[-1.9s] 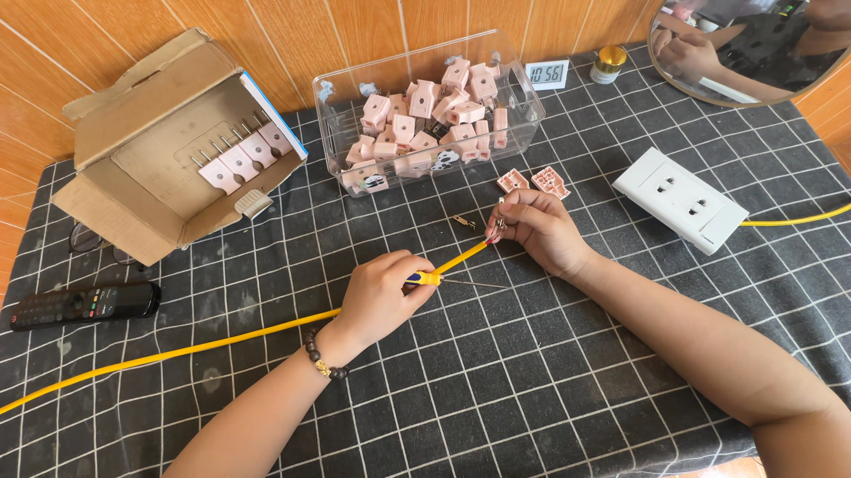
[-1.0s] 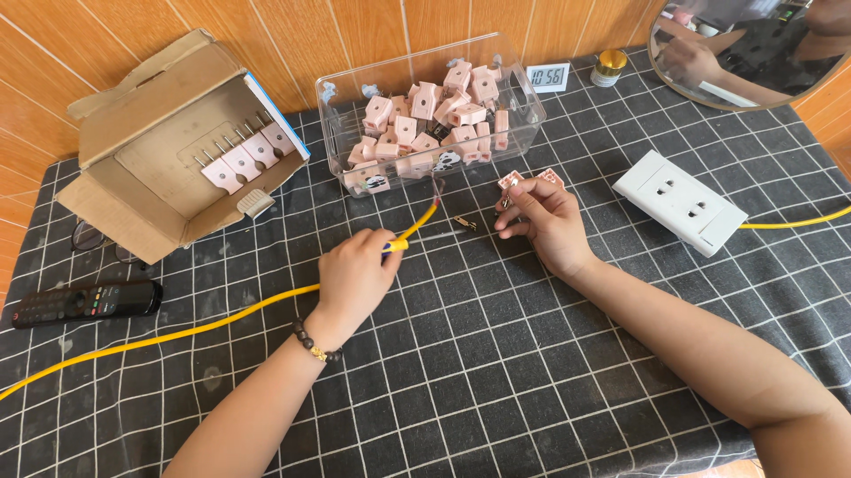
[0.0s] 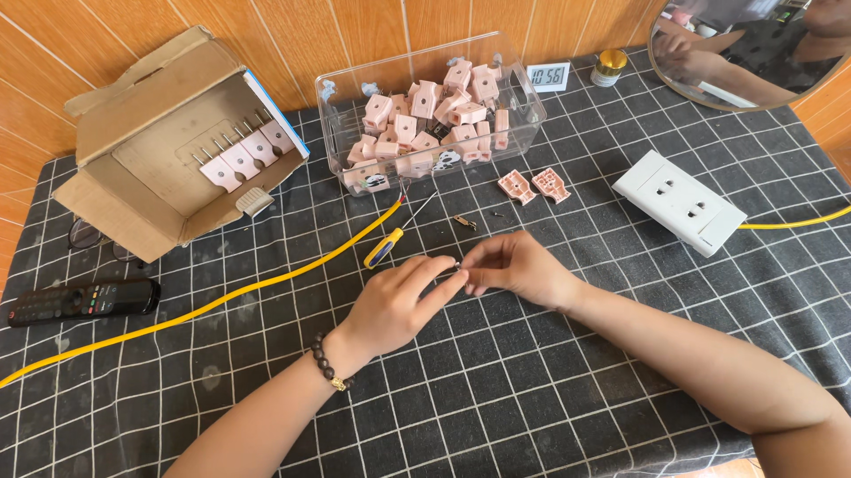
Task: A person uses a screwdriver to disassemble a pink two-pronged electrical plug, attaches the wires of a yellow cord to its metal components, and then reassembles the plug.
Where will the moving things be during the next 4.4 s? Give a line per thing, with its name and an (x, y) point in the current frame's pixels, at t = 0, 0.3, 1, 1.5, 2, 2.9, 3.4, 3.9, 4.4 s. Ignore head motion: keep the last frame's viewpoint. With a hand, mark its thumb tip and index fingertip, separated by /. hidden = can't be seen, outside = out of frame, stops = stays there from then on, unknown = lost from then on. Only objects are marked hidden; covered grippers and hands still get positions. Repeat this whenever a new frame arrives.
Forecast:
yellow and blue screwdriver: (398, 234) (398, 234) (398, 234) (398, 234) (398, 234) (395, 233) (418, 242) (434, 257) (434, 258)
pink plug base half: (551, 185) (551, 185) (548, 177) (470, 265) (464, 282) (491, 221) (500, 206) (496, 213) (494, 219)
metal plug prong: (459, 267) (465, 297) (463, 296) (458, 280) (458, 280) (486, 215) (496, 197) (490, 204) (484, 208)
left hand: (443, 281)/(463, 272) (442, 286)/(458, 285) (444, 288)/(451, 290) (439, 278)/(445, 280) (438, 277)/(447, 278) (403, 252)/(407, 223) (409, 253)/(410, 237) (435, 271)/(433, 255) (430, 269)/(428, 256)
right hand: (462, 280)/(459, 270) (460, 296)/(455, 289) (543, 190)/(558, 170) (471, 278)/(457, 265) (463, 299)/(448, 286) (487, 229)/(478, 217) (497, 213)/(491, 198) (490, 220)/(486, 203) (489, 227)/(485, 206)

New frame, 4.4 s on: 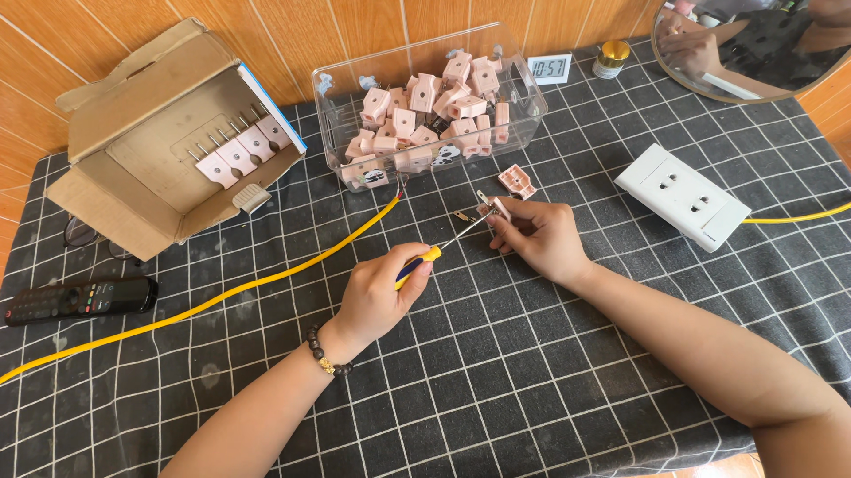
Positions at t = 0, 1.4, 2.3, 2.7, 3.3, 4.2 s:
yellow and blue screwdriver: (435, 252) (434, 248) (430, 258) (430, 258) (432, 257) (408, 232)
left hand: (431, 263)/(429, 251) (431, 259)/(434, 250) (431, 265)/(433, 254) (430, 264)/(435, 256) (428, 267)/(443, 263) (411, 243)/(408, 225)
right hand: (491, 221)/(486, 199) (493, 223)/(494, 204) (493, 225)/(492, 206) (495, 226)/(492, 208) (494, 226)/(493, 209) (495, 202)/(478, 212)

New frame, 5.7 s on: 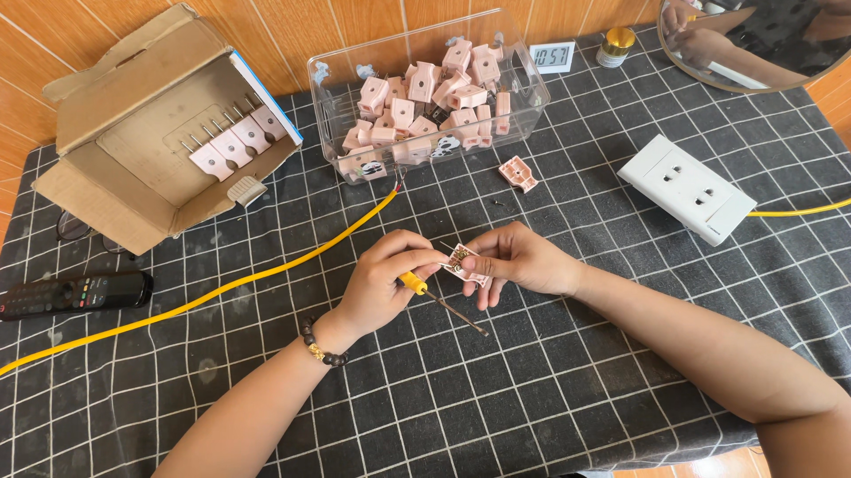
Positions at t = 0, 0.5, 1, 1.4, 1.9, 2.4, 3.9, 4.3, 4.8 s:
yellow and blue screwdriver: (420, 288) (425, 290) (413, 278) (413, 227) (424, 247) stops
pink plug base half: (465, 263) (467, 270) (473, 252) (490, 218) (492, 212) stops
metal plug prong: (457, 252) (455, 258) (465, 238) (494, 203) (495, 199) (492, 197) stops
metal plug prong: (449, 264) (451, 270) (457, 246) (479, 208) stops
left hand: (437, 262)/(446, 258) (436, 264)/(444, 260) (427, 252)/(436, 239) (415, 240)/(411, 215) (421, 258)/(422, 239) (419, 251)/(417, 240) (420, 258)/(438, 245) stops
right hand: (461, 269)/(450, 274) (462, 280)/(453, 281) (466, 259)/(463, 263) (482, 217)/(477, 219) (483, 216)/(482, 206) stops

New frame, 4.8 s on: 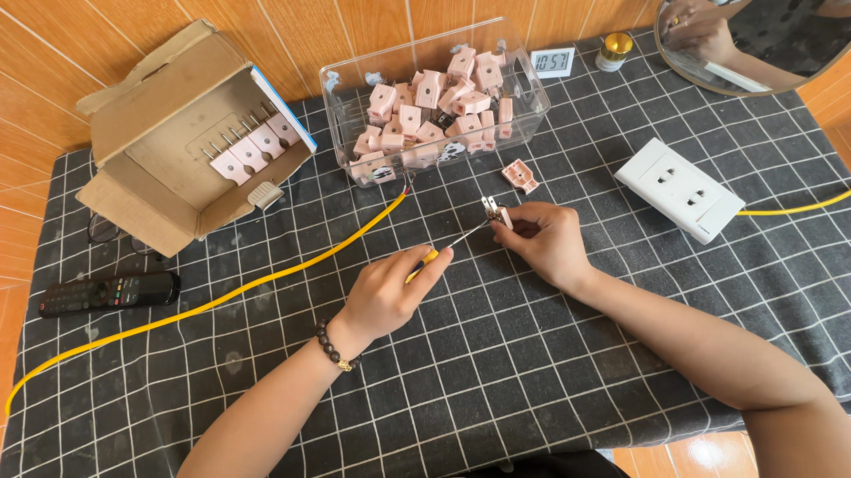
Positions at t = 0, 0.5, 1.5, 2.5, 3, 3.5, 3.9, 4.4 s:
yellow and blue screwdriver: (432, 255) (415, 244) hidden hidden hidden hidden hidden hidden
pink plug base half: (501, 218) (536, 177) (488, 244) (475, 246) (469, 242) (467, 242) (468, 242) (464, 254)
pink plug cover half: (520, 177) (520, 177) (452, 238) (452, 260) (452, 260) (451, 253) stops
metal plug prong: (493, 206) (541, 160) (488, 220) (474, 225) (470, 226) (470, 222) (472, 220) hidden
metal plug prong: (487, 207) (530, 160) (477, 223) (462, 229) (459, 227) (458, 222) (459, 220) hidden
left hand: (432, 266)/(452, 251) (423, 244)/(434, 230) (459, 278)/(451, 234) (459, 278)/(454, 242) (462, 278)/(457, 243) (457, 272)/(453, 240) (454, 268)/(451, 244) (461, 272)/(460, 252)
right hand: (489, 224)/(494, 213) (528, 169)/(527, 172) (487, 234)/(470, 237) (480, 233)/(461, 244) (483, 231)/(459, 241) (479, 233)/(455, 237) (479, 233)/(457, 233) (470, 241)/(449, 236)

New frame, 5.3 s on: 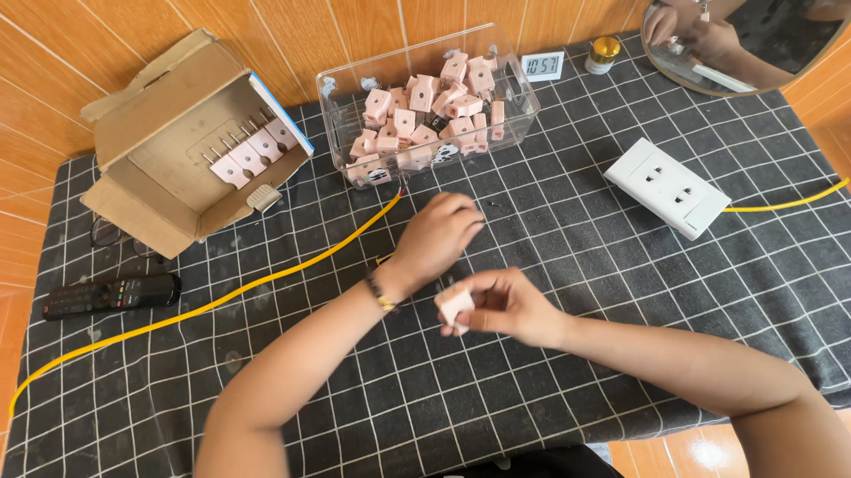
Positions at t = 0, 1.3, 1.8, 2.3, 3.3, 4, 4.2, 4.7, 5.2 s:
yellow and blue screwdriver: (386, 259) (386, 259) (386, 259) (389, 209) (422, 232) (418, 242) stops
pink plug base half: (456, 307) (460, 249) (475, 226) (489, 204) (483, 206) (477, 216) stops
pink plug cover half: (453, 304) (456, 247) (473, 226) (487, 204) (481, 206) (469, 218) stops
small dark screw: (493, 203) hidden (473, 231) (487, 208) (482, 214) (470, 223) stops
left hand: (480, 222)/(481, 218) (450, 262)/(453, 257) (420, 264)/(421, 226) (395, 227)/(394, 211) (436, 258)/(430, 245) (442, 266)/(436, 252) (435, 262)/(438, 250) (429, 262)/(440, 250) (435, 265)/(433, 249)
right hand: (455, 322)/(439, 303) (452, 271)/(446, 248) (467, 244)/(462, 226) (482, 214)/(475, 202) (474, 222)/(469, 206) (467, 233)/(468, 212) stops

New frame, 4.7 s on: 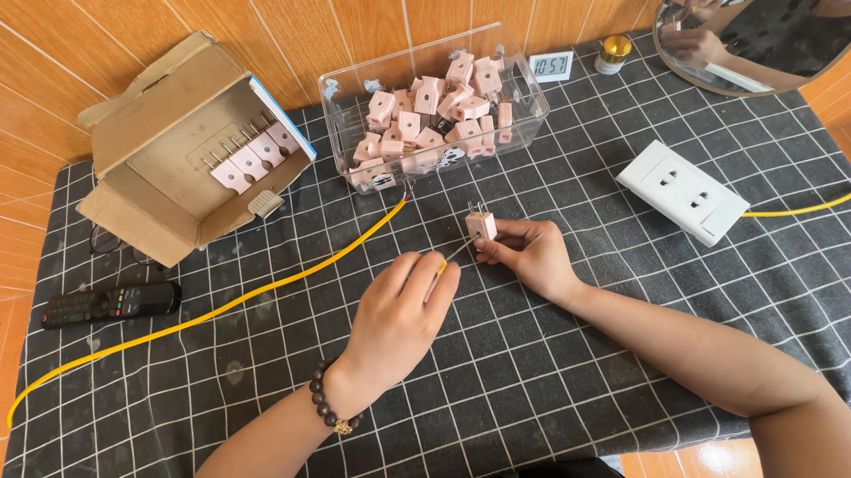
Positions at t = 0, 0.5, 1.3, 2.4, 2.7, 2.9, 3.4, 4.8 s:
yellow and blue screwdriver: (443, 266) (436, 267) (439, 266) (439, 267) (438, 267) (443, 269) (443, 268) (429, 251)
pink plug base half: (485, 227) (485, 227) (486, 225) (487, 224) (486, 225) (487, 224) (488, 224) (510, 205)
pink plug cover half: (477, 228) (477, 228) (479, 226) (479, 225) (478, 226) (479, 226) (480, 226) (503, 205)
small dark screw: (477, 234) (477, 233) (478, 232) (479, 232) (478, 232) (479, 231) (480, 231) (503, 211)
left hand: (438, 274)/(450, 262) (445, 277)/(443, 261) (441, 273)/(441, 255) (444, 275)/(456, 255) (447, 277)/(459, 257) (449, 276)/(445, 251) (446, 275)/(459, 261) (439, 256)/(441, 242)
right hand: (476, 247)/(477, 222) (476, 246)/(477, 221) (479, 244)/(479, 220) (480, 242)/(480, 220) (479, 243)/(479, 221) (480, 243)/(481, 219) (481, 242)/(482, 219) (498, 220)/(499, 202)

